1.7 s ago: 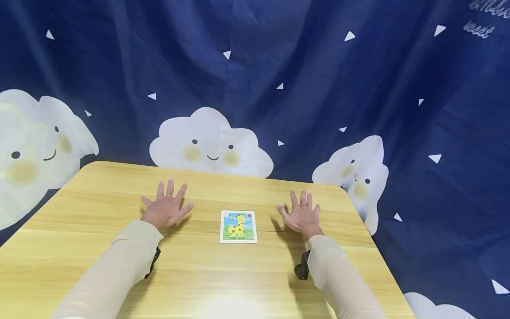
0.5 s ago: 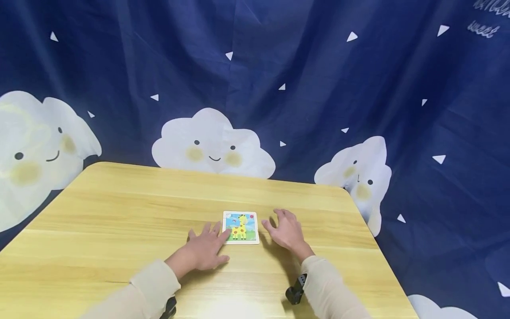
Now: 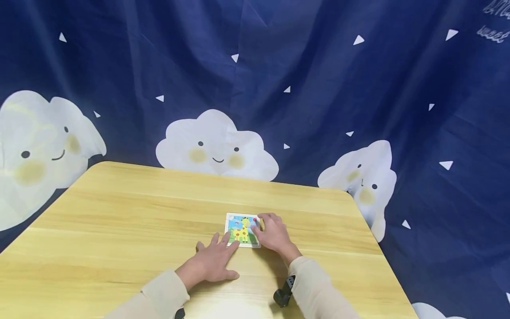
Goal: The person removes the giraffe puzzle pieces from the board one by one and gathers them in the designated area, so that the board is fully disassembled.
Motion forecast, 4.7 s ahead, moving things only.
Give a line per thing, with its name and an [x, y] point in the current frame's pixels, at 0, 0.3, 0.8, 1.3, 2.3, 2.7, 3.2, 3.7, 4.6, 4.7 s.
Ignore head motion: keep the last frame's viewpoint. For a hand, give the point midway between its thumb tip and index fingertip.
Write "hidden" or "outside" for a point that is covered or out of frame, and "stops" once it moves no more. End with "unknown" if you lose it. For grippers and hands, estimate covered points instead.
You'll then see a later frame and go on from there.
right hand: [253, 222] [248, 220] [237, 220] [232, 220] stops

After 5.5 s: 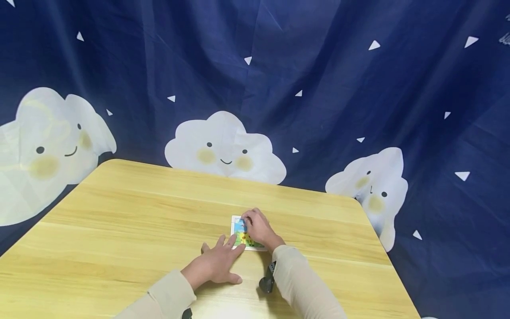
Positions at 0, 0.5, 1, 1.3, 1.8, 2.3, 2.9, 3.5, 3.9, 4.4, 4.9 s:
blue sky puzzle piece with white cloud: [239, 223] [239, 223] [239, 223] [239, 223] [239, 223] [240, 223] [241, 223] [249, 218] [262, 219] [277, 224] [280, 225]
right hand: [241, 220] [239, 220] [240, 218] [241, 219] [242, 218] [241, 218] [235, 225] [248, 217] [261, 219] [276, 223] [279, 224]

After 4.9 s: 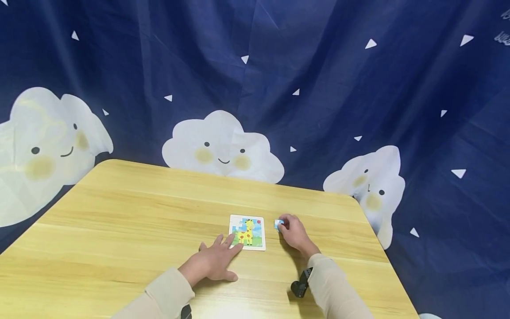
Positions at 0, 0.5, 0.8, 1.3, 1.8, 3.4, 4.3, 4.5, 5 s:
right hand: [277, 223] [277, 222] [270, 219] [245, 224] stops

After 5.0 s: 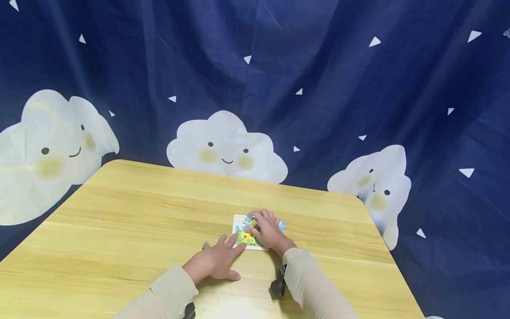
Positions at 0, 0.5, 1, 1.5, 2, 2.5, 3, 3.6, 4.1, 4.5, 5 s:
giraffe head puzzle piece: [251, 222] [254, 220] [267, 219] [287, 220] [296, 225] stops
right hand: [245, 223] [248, 221] [263, 218] [285, 220] [293, 225] [292, 224] [289, 223] [267, 223] [254, 229] stops

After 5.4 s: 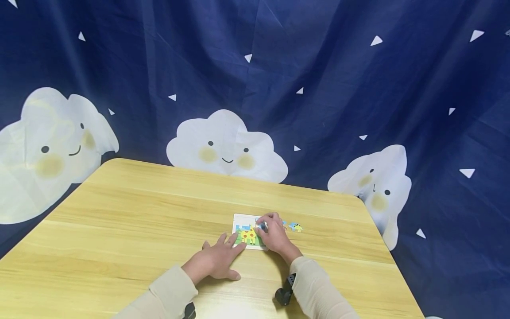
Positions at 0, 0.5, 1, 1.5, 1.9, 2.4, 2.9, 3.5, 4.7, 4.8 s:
blue puzzle piece with red sun: [261, 224] [260, 223] [256, 221] [257, 220] [264, 221] [292, 221] [310, 228] stops
right hand: [253, 228] [254, 226] [253, 223] [253, 222] [262, 223] [291, 222] [309, 228] [311, 227] [257, 223] [254, 224]

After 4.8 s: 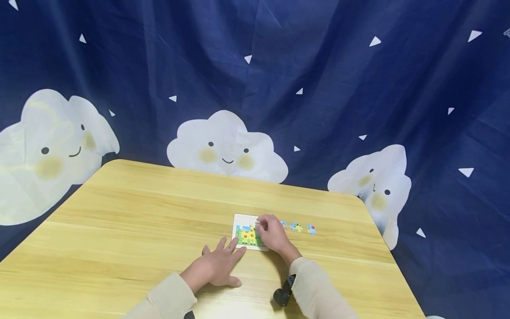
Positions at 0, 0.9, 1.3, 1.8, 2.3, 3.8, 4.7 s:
blue, green and yellow puzzle piece with giraffe rump: [241, 229] [241, 229] [241, 230] [241, 230] [243, 229] [245, 228] [272, 237]
right hand: [255, 224] [242, 230] [242, 231] [242, 231] [242, 230] [243, 227] [272, 238]

